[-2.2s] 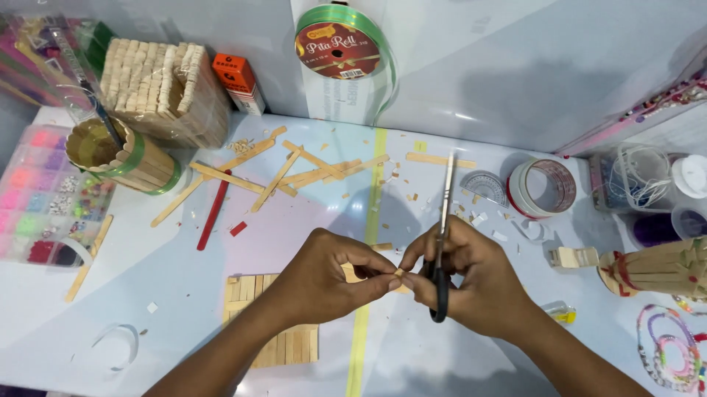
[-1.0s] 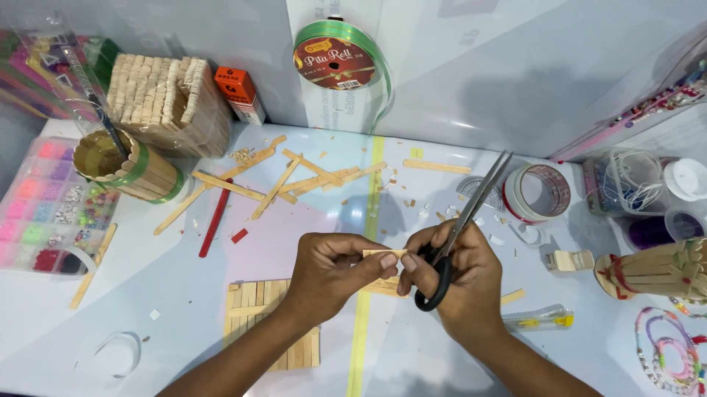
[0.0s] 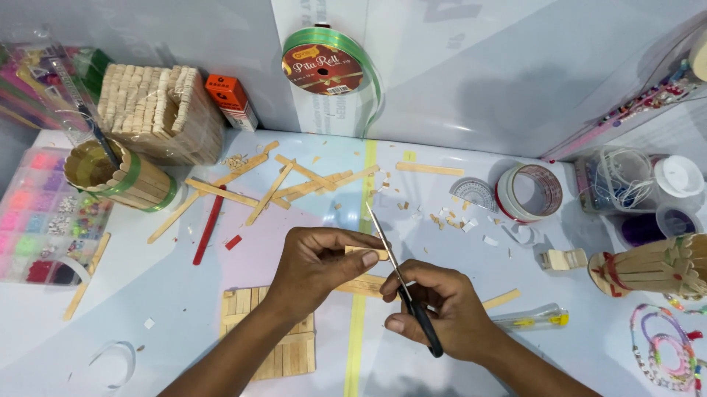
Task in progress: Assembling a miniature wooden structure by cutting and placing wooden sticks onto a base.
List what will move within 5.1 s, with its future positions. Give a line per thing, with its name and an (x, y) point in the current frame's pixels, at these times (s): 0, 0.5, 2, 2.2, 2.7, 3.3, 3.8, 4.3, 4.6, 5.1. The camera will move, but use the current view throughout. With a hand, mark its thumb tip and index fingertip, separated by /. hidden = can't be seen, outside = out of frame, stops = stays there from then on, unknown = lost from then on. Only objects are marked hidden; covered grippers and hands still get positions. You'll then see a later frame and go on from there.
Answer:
black-handled scissors: (403, 287) (397, 281) (407, 291) (408, 291) (418, 296) (421, 301) (426, 292) (397, 266) (399, 268) (401, 257)
left hand: (377, 257)/(377, 254) (377, 252)/(381, 244) (379, 261)/(381, 257) (378, 263)/(380, 259) (380, 267)/(381, 259) (380, 273)/(382, 266) (379, 271)/(379, 264) (381, 272)/(385, 263) (382, 266)/(388, 264) (378, 250)/(379, 249)
right hand: (385, 321)/(386, 297) (378, 313)/(381, 296) (389, 324)/(396, 304) (391, 327)/(400, 307) (403, 330)/(404, 309) (406, 335)/(406, 316) (407, 322)/(408, 300) (379, 280)/(386, 271) (385, 275)/(392, 265) (381, 258)/(389, 254)

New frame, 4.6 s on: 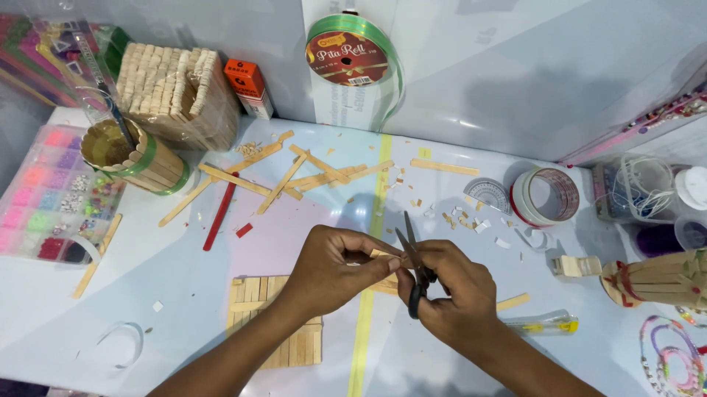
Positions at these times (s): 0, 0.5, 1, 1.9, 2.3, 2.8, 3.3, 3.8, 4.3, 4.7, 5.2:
black-handled scissors: (415, 265) (418, 254) (445, 241) (400, 250) (432, 222) (454, 215) (461, 222) (456, 227) (419, 264) (417, 261) (426, 242)
short wooden stick piece: (387, 257) (386, 241) (377, 256) (384, 270) (399, 243) (413, 234) (411, 237) (402, 243) (396, 265) stops
left hand: (399, 262)/(404, 260) (396, 245)/(396, 245) (379, 258)/(378, 261) (390, 278)/(383, 279) (388, 257)/(393, 253) (398, 252)/(398, 235) (399, 255)/(399, 250) (392, 253)/(394, 256) (387, 268)/(390, 270) (386, 271)/(388, 273) (391, 265)/(389, 272)
right hand: (400, 271)/(409, 261) (398, 254)/(407, 250) (416, 267)/(428, 254) (390, 280)/(396, 269) (403, 242)/(415, 233) (424, 226)/(436, 221) (425, 234)/(444, 234) (412, 246)/(434, 240) (405, 265)/(416, 266) (406, 270)/(412, 267) (403, 270)/(412, 254)

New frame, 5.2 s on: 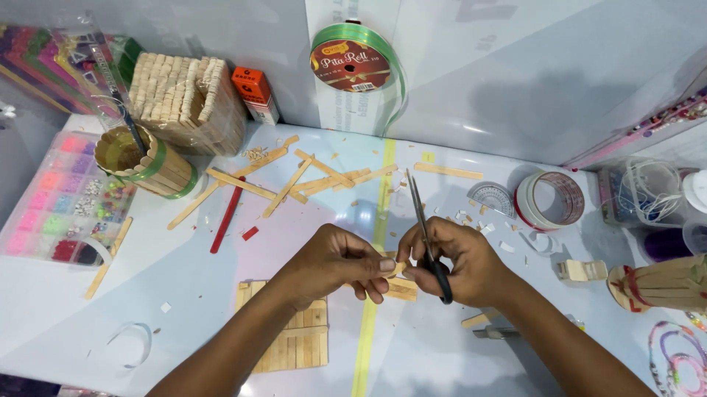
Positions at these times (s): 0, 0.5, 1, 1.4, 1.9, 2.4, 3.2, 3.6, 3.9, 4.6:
black-handled scissors: (428, 245) (432, 238) (410, 260) (438, 261) (418, 295) (414, 289) (413, 284) (412, 283) (409, 281) (449, 241)
short wooden stick piece: (398, 267) (397, 262) (394, 267) (390, 260) (391, 256) (394, 256) (394, 255) (393, 254) (391, 254) (379, 236)
left hand: (392, 268)/(391, 274) (390, 263)/(393, 269) (389, 273)/(391, 273) (388, 263)/(388, 265) (392, 260)/(393, 259) (395, 259)/(395, 263) (394, 258)/(393, 261) (393, 257)/(392, 262) (392, 258)/(393, 261) (376, 247)/(375, 238)
right hand: (405, 272)/(414, 257) (408, 267)/(418, 250) (399, 278)/(409, 267) (411, 286)/(426, 267) (398, 324)/(408, 310) (395, 318)/(405, 304) (392, 313)/(410, 303) (391, 309)/(413, 303) (388, 309)/(412, 302) (443, 270)/(464, 248)

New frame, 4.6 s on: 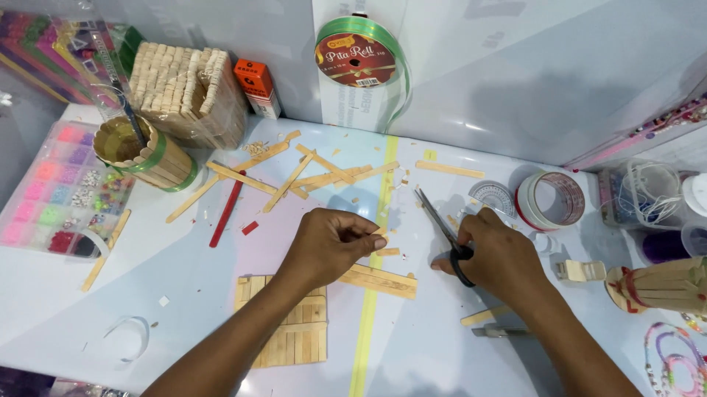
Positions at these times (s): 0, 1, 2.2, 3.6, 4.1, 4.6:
black-handled scissors: (450, 239) hidden (403, 232) stops
short wooden stick piece: (379, 233) (379, 235) (370, 249) (402, 255) stops
long wooden popsicle stick: (288, 182) (288, 182) (288, 182) (271, 174) (275, 172) (340, 207)
left hand: (377, 244)/(376, 234) (368, 238)/(378, 211) (326, 185)/(330, 172) (282, 185)/(281, 189) (298, 181)/(297, 180) (348, 218)/(356, 209)
right hand: (443, 268)/(463, 246) (398, 243)/(384, 221) (411, 249)/(402, 236) (411, 261)/(407, 247) (407, 263)/(402, 253) (402, 260)/(397, 252)

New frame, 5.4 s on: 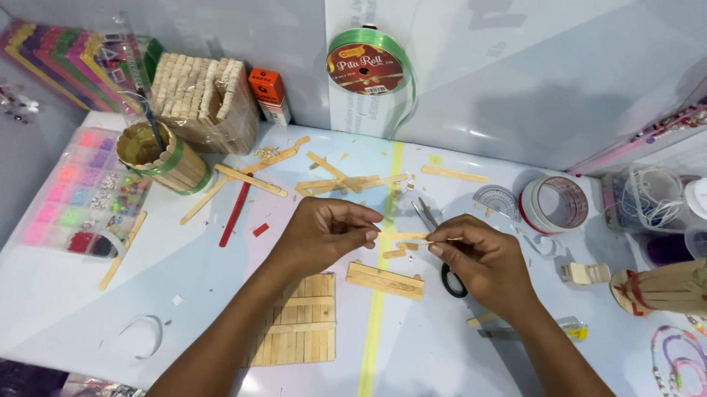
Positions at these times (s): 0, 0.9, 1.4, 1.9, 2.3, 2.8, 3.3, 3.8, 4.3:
short wooden stick piece: (449, 239) (395, 233) stops
left hand: (371, 236)/(380, 220) (381, 232)/(383, 212) (376, 230)/(378, 203) (379, 230)/(384, 205) (380, 229)/(386, 205) (382, 232)/(382, 206) (382, 228)/(381, 205) (381, 237)/(382, 217) (380, 235)/(385, 222)
right hand: (437, 247)/(431, 243) (404, 235)/(400, 235) (397, 234)/(393, 224) (402, 235)/(397, 226) (396, 234)/(391, 227) (395, 234)/(392, 228) (398, 232)/(394, 224) (390, 238)/(388, 232) (399, 235)/(395, 228)

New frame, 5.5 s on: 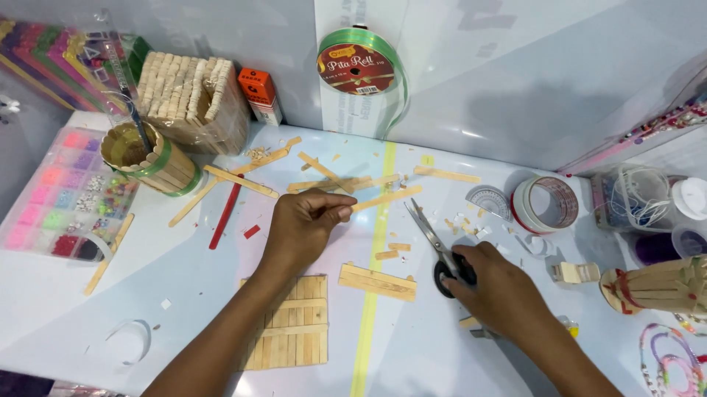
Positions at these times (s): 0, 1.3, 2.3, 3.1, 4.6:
black-handled scissors: (441, 249) (412, 269) (399, 253) (398, 253) (430, 246)
short wooden stick piece: (353, 207) (376, 221) (380, 230) (378, 230) (356, 209)
long wooden popsicle stick: (384, 198) (408, 206) (413, 214) (411, 213) (367, 158)
left hand: (350, 208)/(355, 200) (373, 223)/(378, 217) (379, 231)/(382, 226) (378, 231)/(381, 228) (355, 211)/(358, 206)
right hand: (449, 283)/(454, 253) (413, 302)/(401, 278) (396, 277)/(385, 258) (393, 277)/(385, 262) (419, 273)/(428, 252)

